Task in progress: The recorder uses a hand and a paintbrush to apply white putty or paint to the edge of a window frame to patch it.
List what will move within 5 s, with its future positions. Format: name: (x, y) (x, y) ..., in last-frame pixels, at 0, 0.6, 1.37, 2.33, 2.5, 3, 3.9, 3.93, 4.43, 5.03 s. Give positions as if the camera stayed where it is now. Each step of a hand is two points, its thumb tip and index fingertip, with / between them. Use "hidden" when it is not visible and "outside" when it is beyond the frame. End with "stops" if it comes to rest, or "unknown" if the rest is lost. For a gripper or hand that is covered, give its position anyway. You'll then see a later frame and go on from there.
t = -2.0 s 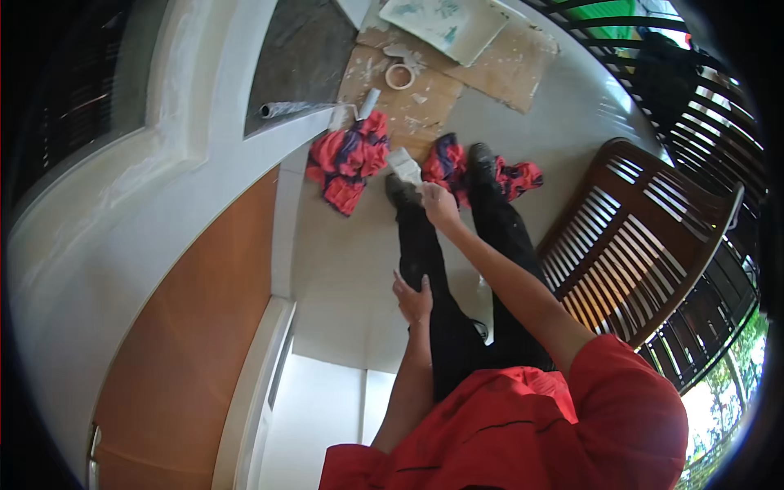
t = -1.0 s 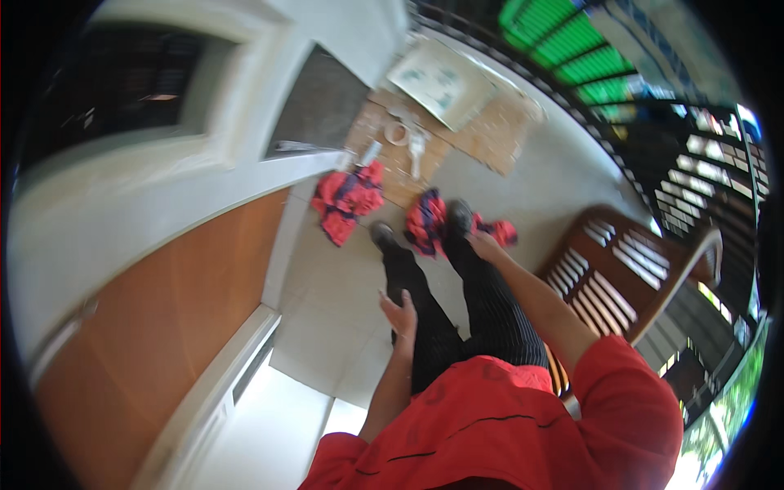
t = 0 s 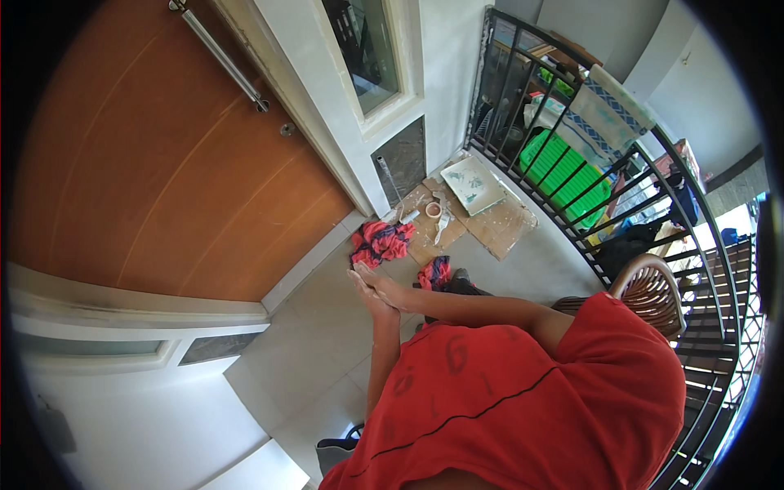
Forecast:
left hand: (374, 272)/(355, 262) (385, 284)/(375, 265) (507, 187)/(481, 163) (415, 145)/(420, 128) (416, 126)/(417, 114) (440, 107)/(428, 98) (457, 11)/outside (457, 11)/outside (457, 11)/outside (453, 8)/outside
right hand: (361, 262)/(357, 257) (386, 268)/(380, 251) (511, 183)/(490, 154) (431, 125)/(426, 108) (427, 136)/(425, 121) (439, 116)/(431, 109) (524, 253)/(527, 256) (524, 251)/(527, 254) (517, 209)/(514, 218) (518, 224)/(515, 234)

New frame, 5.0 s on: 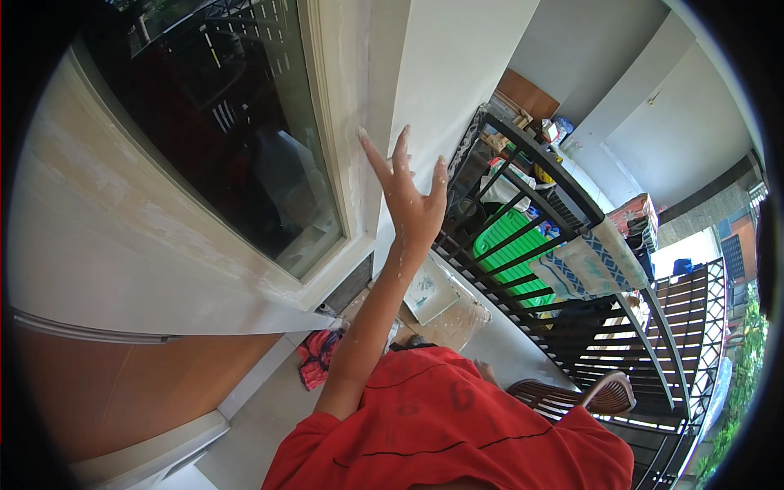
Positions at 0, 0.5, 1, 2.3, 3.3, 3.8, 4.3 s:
left hand: (443, 164)/(409, 131) (399, 260)/(398, 256) (387, 293)/(380, 288) (378, 298)/(375, 296) (392, 275)/(391, 254) (393, 300)/(392, 276) unknown
right hand: (474, 359)/(470, 365) (467, 353)/(464, 356) (451, 352)/(447, 353) (434, 339)/(427, 336) (367, 275)/(371, 260) (401, 272)/(391, 273) (417, 268)/(409, 261)

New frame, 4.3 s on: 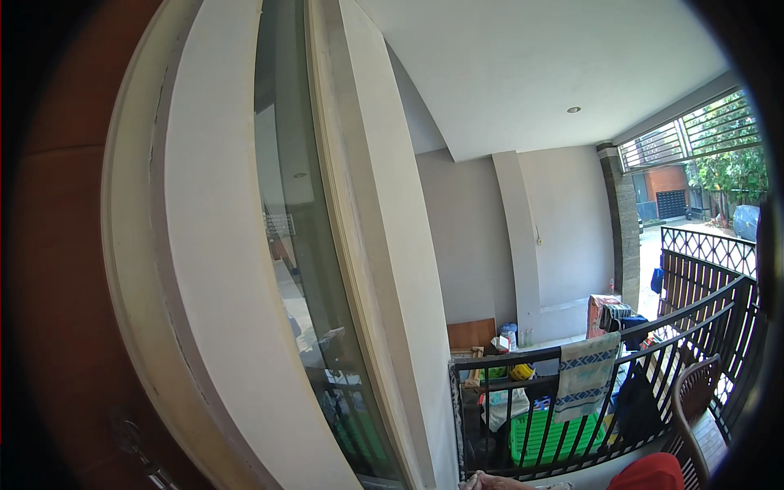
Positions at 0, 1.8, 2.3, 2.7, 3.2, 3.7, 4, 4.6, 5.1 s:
right hand: (477, 477)/(468, 478) outside outside outside outside outside outside outside outside

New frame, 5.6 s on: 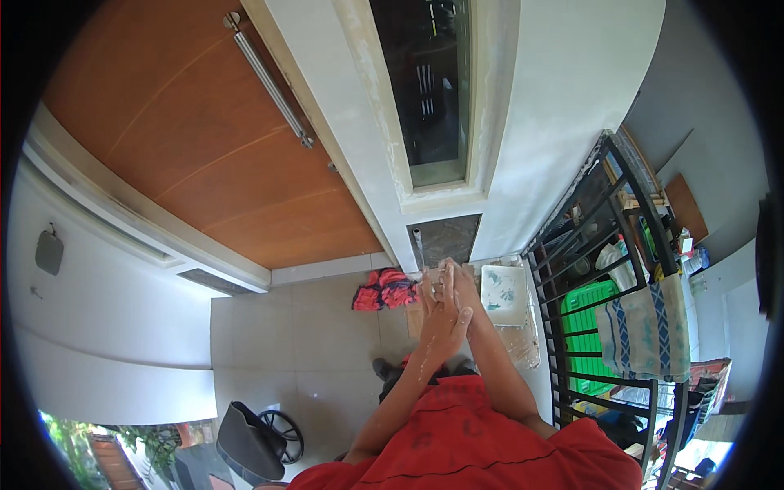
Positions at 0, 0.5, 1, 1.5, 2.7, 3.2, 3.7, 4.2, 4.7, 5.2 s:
left hand: (469, 306)/(448, 270) (428, 308)/(421, 268) (381, 303)/(382, 296) (381, 305)/(380, 290) (438, 266)/(450, 272) (395, 257)/(411, 263) (377, 272)/(388, 271) (392, 283)/(398, 282) (415, 288)/(417, 284) (447, 321)/(436, 318)
right hand: (438, 274)/(436, 268) (429, 262)/(418, 257) (427, 304)/(418, 301) (362, 318)/(361, 289) (429, 323)/(432, 303) (397, 306)/(404, 282) (366, 311)/(377, 293) (373, 318)/(386, 303) (399, 324)/(403, 318) (420, 353)/(422, 347)

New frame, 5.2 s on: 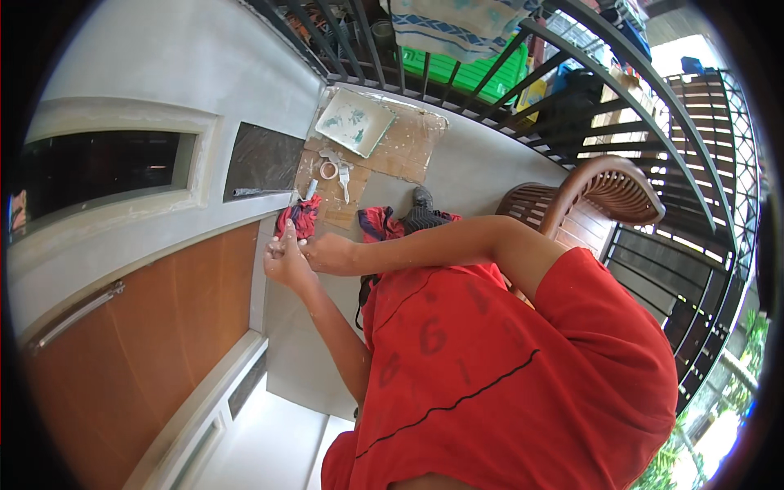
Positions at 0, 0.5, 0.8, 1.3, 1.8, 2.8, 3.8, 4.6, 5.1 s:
left hand: (287, 227)/(281, 235) (286, 236)/(286, 233) (290, 219)/(294, 220) (273, 255)/(269, 244) (291, 259)/(287, 257) (285, 243)/(280, 231) (388, 130)/(386, 121) (310, 182)/(303, 173) (292, 182)/(303, 175)
right hand: (317, 262)/(314, 256) (320, 256)/(319, 251) (324, 248)/(323, 244) (302, 271)/(299, 269) (314, 279)/(310, 273) (301, 273)/(297, 266) (386, 169)/(385, 164) (327, 209)/(326, 209) (336, 212)/(324, 197)

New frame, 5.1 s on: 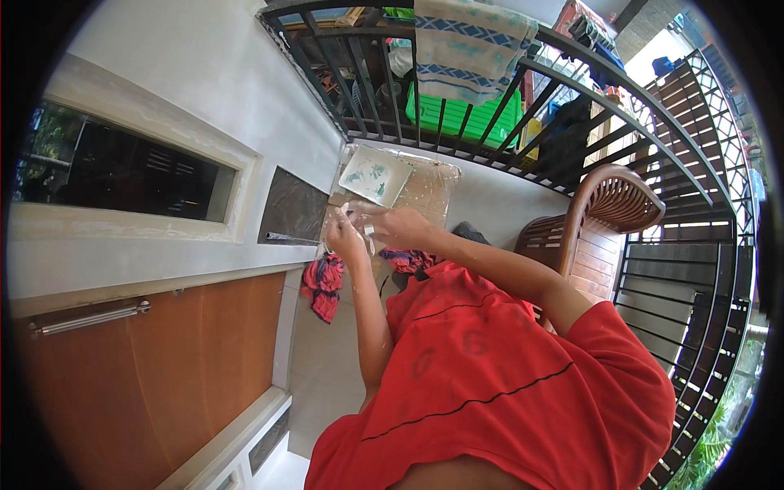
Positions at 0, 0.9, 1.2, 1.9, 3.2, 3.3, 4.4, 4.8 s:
left hand: (341, 208)/(349, 205) (359, 237)/(328, 242) (314, 322)/(288, 305) (298, 335)/(283, 356) (363, 193)/(306, 221) (364, 195)/(307, 223) (295, 196)/(258, 214) (280, 211)/(257, 216)
right hand: (383, 235)/(371, 223) (389, 220)/(372, 234) (337, 290)/(311, 274) (269, 322)/(245, 322) (334, 211)/(320, 195) (337, 209)/(323, 192) (305, 220)/(297, 198) (308, 225)/(298, 199)

